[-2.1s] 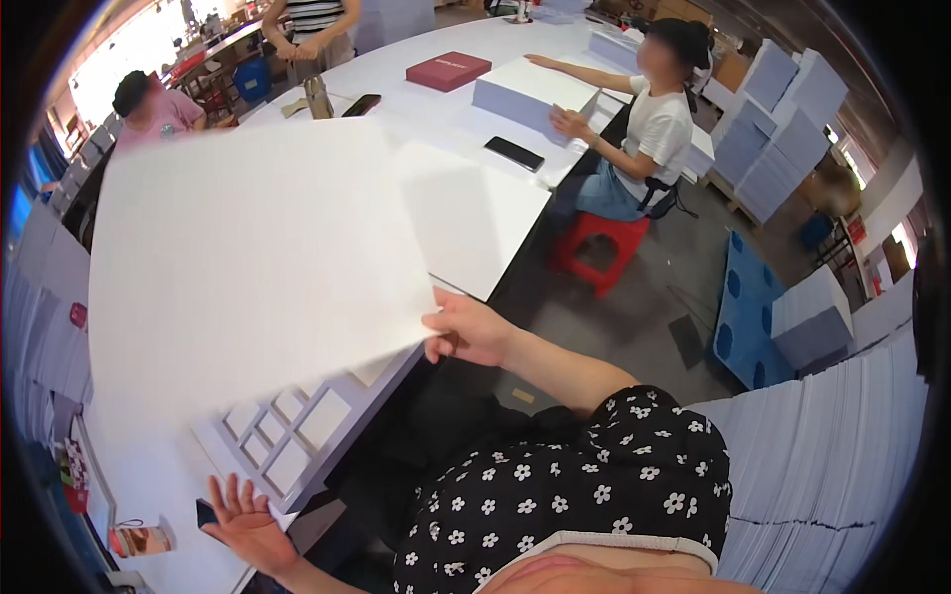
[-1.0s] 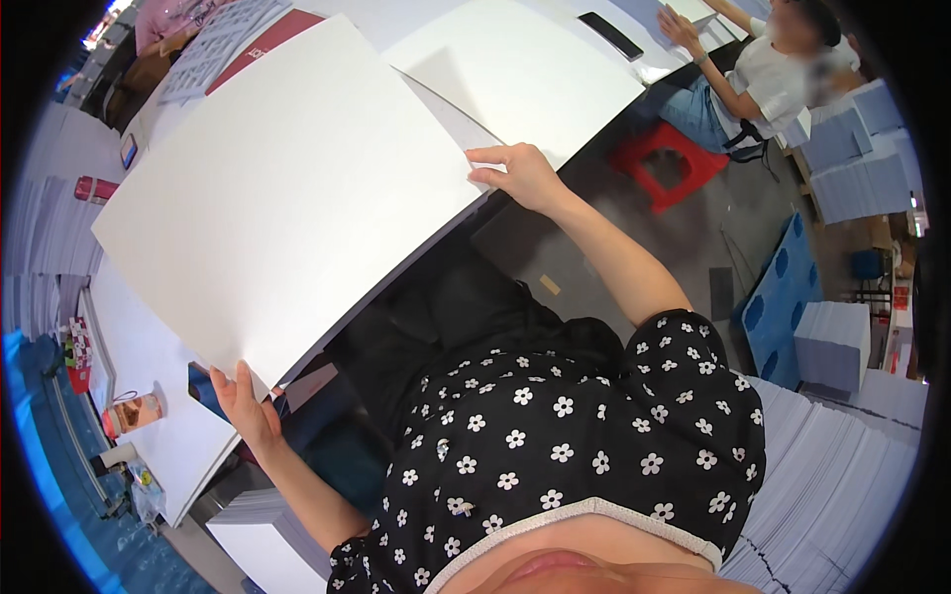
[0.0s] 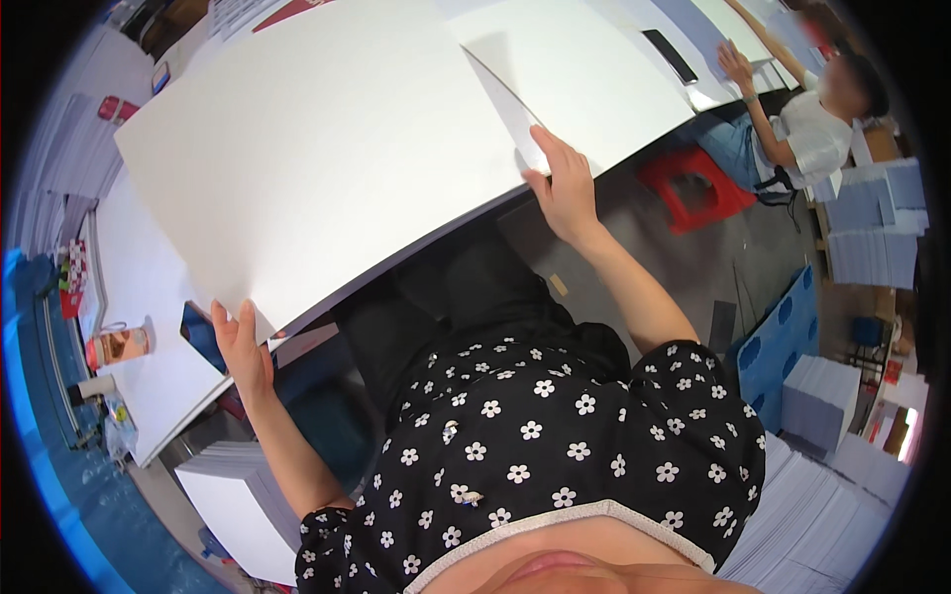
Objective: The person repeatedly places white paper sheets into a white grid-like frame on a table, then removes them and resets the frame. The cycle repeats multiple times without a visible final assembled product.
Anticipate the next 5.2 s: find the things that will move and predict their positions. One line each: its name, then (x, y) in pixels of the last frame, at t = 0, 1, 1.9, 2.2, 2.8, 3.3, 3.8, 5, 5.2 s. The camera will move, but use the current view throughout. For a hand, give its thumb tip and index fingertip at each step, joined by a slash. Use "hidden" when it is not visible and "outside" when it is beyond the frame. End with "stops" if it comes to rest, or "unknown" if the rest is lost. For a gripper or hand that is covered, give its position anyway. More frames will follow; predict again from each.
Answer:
large white paper sheet: (319, 156) (327, 158) (332, 184) (353, 182) (358, 171) (353, 172) (350, 171) stops
left hand: (244, 300)/(232, 279) (252, 300)/(241, 280) (264, 298)/(251, 276) (268, 297)/(251, 273) (261, 305)/(242, 281) (262, 310)/(241, 284) (276, 307)/(253, 280) (259, 300)/(241, 279) (349, 267)/(348, 238)
right hand: (517, 171)/(532, 127) (431, 288)/(406, 234) (429, 281)/(391, 247) (430, 282)/(395, 246) (449, 187)/(466, 126) (386, 74)/(407, 44) (309, 138)/(311, 93) (372, 173)/(380, 146) (371, 185)/(356, 159)

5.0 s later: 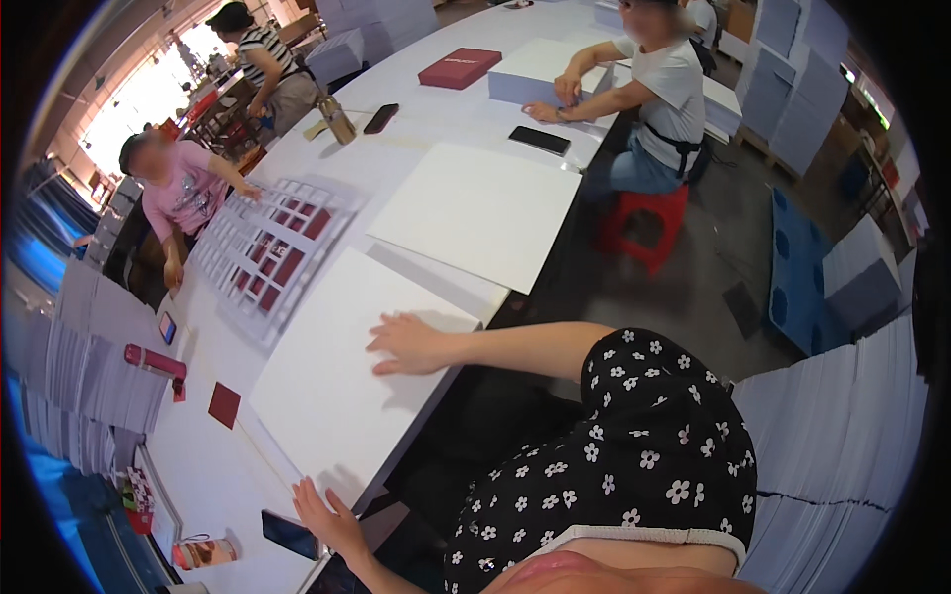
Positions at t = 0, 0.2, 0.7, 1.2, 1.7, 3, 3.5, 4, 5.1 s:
white grid frame: (279, 255) (279, 255) (279, 255) (279, 255) (285, 251) (345, 381) (368, 374) stops
left hand: (326, 493)/(306, 480) (385, 448)/(375, 427) (422, 461)/(416, 459) (268, 475)/(260, 463) (295, 485)/(296, 478) (296, 474)/(301, 468) (359, 512)/(330, 508) (354, 516)/(333, 512) (317, 530)/(300, 519)
right hand: (375, 373)/(373, 349) (375, 384)/(357, 368) (398, 453)/(366, 454) (378, 398)/(380, 393) (350, 242)/(303, 238) (430, 411)/(374, 382) (496, 347)/(484, 305) (488, 333)/(479, 312) (531, 291)/(537, 280)

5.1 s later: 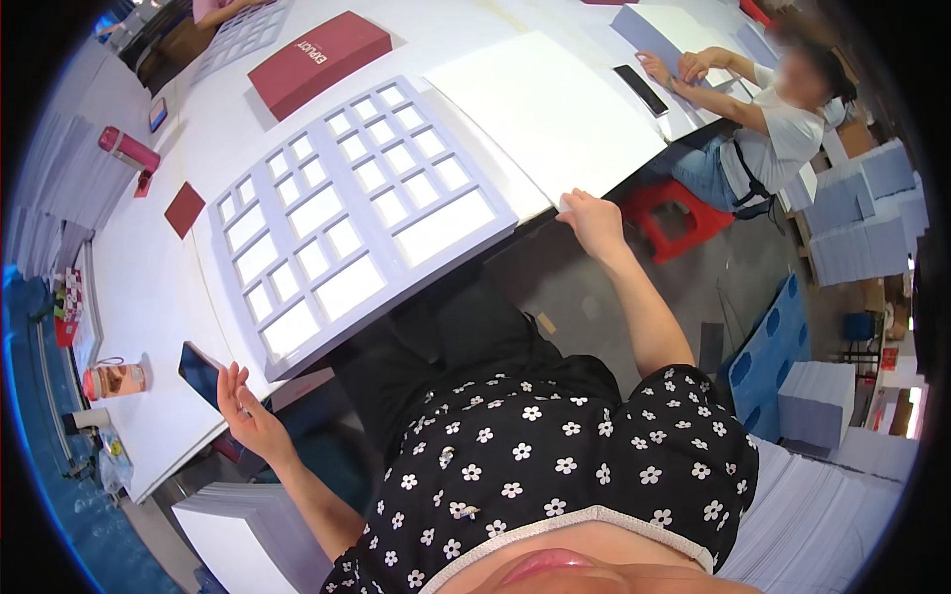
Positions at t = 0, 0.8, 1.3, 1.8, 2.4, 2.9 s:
large white paper sheet: (542, 116) (544, 117) (549, 132) (536, 73) (307, 211) (330, 206)
left hand: (239, 388)/(223, 368) (252, 383)/(244, 360) (238, 387)/(233, 362) (239, 361)/(249, 333) (232, 360)/(217, 340) (235, 344)/(219, 321)
right hand: (561, 213)/(573, 205) (581, 191)/(581, 180) (628, 227)/(635, 219) (574, 169)/(570, 163) (491, 180)/(493, 156) (496, 204)/(492, 186)

